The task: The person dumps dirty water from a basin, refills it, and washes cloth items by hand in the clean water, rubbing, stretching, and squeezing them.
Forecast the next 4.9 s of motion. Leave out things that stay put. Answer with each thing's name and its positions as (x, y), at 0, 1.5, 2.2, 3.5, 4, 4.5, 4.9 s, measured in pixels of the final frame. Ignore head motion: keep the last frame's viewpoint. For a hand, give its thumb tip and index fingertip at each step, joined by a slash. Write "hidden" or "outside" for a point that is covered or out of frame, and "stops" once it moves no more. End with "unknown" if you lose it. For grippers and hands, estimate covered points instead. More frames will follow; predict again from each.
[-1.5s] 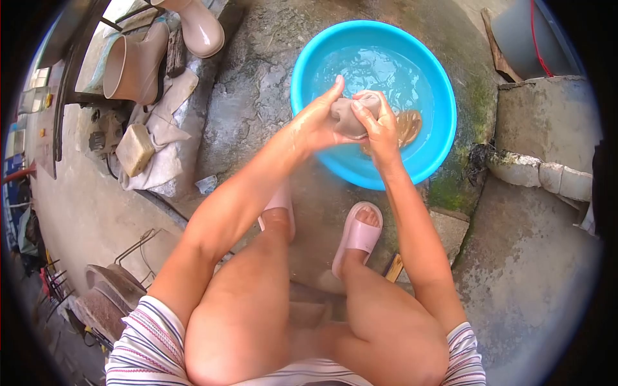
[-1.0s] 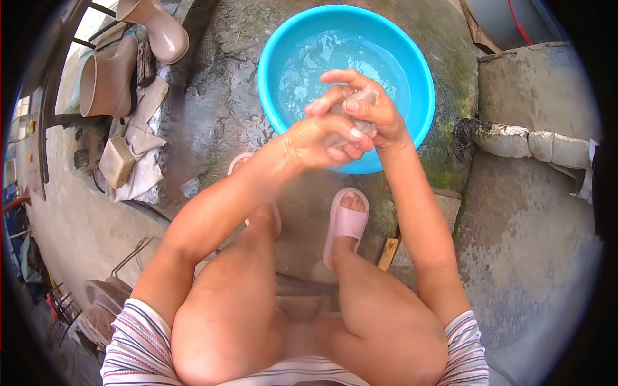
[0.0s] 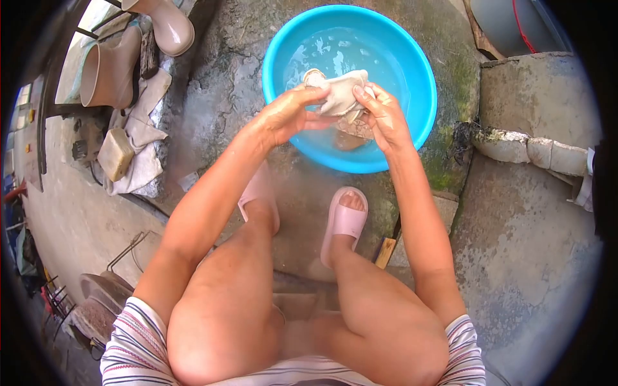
cream sock with frilly cuff: (340, 95) (286, 109) (215, 94) (264, 85) (239, 104) (230, 94) (133, 133)
left hand: (331, 91)/(334, 90) (253, 65)/(285, 50) (212, 61)/(208, 65) (255, 101)/(253, 67) (190, 62)/(213, 52) (181, 71)/(221, 70) (171, 106)/(185, 89)
right hand: (358, 89)/(349, 86) (348, 125)/(342, 98) (223, 60)/(230, 48) (274, 67)/(262, 60) (265, 51)/(243, 56) (243, 46)/(236, 44) (103, 106)/(102, 94)

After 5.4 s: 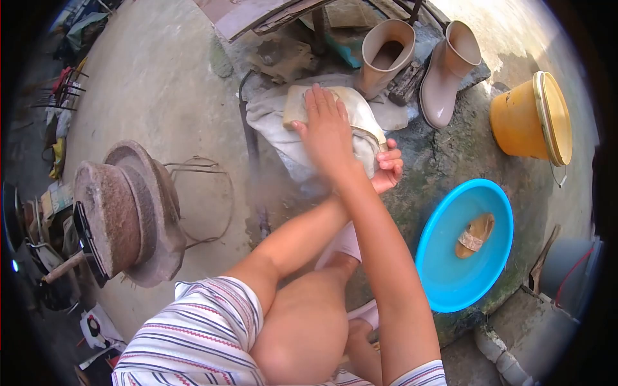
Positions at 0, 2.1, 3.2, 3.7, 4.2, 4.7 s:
cream sock with frilly cuff: (360, 124) (475, 276) (432, 308) (436, 301) (438, 302) (440, 297)
left hand: (379, 146)/(389, 142) (475, 264)/(478, 261) (469, 257)/(459, 270) (465, 263)/(456, 274) (467, 270)/(464, 279) (470, 274)/(466, 279)
right hand: (300, 124)/(307, 95) (473, 269)/(470, 272) (474, 277)/(468, 280) (469, 277)/(461, 279) (468, 275)/(463, 280) (471, 271)/(467, 279)

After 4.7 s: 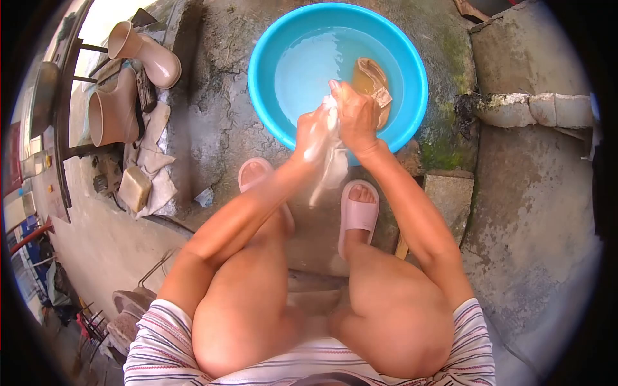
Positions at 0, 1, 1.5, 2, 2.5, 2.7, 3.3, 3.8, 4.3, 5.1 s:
cream sock with frilly cuff: (330, 154) (313, 113) (336, 106) (322, 119) (323, 155) (324, 150) (330, 135) (304, 111) (332, 106) (332, 116)
left hand: (324, 101)/(335, 107) (295, 90)/(304, 90) (312, 89)/(320, 96) (311, 83)/(324, 101) (312, 103)/(329, 110) (313, 107)/(326, 110) (313, 93)/(336, 101) (345, 142)/(353, 128) (315, 89)/(327, 94) (327, 103)/(329, 118)
right hand: (326, 96)/(336, 105) (345, 92)/(345, 82) (361, 89)/(356, 70) (335, 80)/(337, 82) (309, 100)/(321, 108) (306, 98)/(318, 106) (336, 82)/(348, 99) (343, 88)/(339, 89) (354, 80)/(355, 86) (328, 88)/(345, 101)

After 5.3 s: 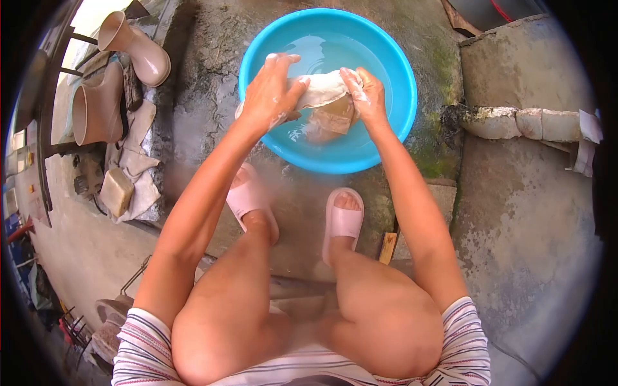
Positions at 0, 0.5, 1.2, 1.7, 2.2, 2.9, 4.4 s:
cream sock with frilly cuff: (319, 90) (306, 96) (296, 110) (295, 103) (304, 109) (302, 100) (302, 96)
left hand: (302, 85)/(296, 71) (305, 132)/(294, 119) (289, 83)/(314, 96) (294, 97)/(308, 100) (297, 99)/(310, 102) (299, 109)/(293, 116) (296, 111)/(279, 105)
right hand: (340, 77)/(350, 90) (339, 116)/(335, 104) (290, 118)/(291, 103) (298, 107)/(305, 113) (296, 109)/(303, 119) (324, 113)/(332, 115) (335, 122)/(335, 109)

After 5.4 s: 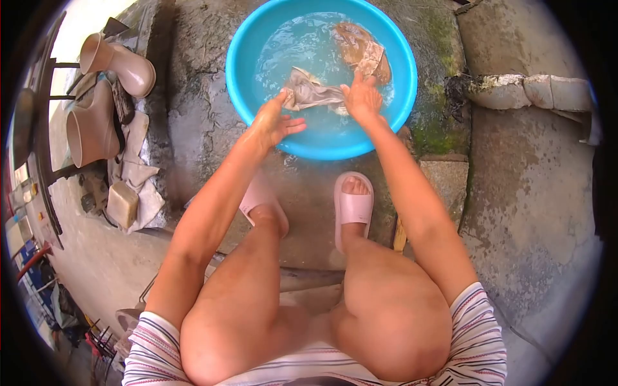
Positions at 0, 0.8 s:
left hand: (286, 88)/(281, 99) (292, 82)/(312, 88)
right hand: (340, 90)/(355, 74) (304, 84)/(316, 83)

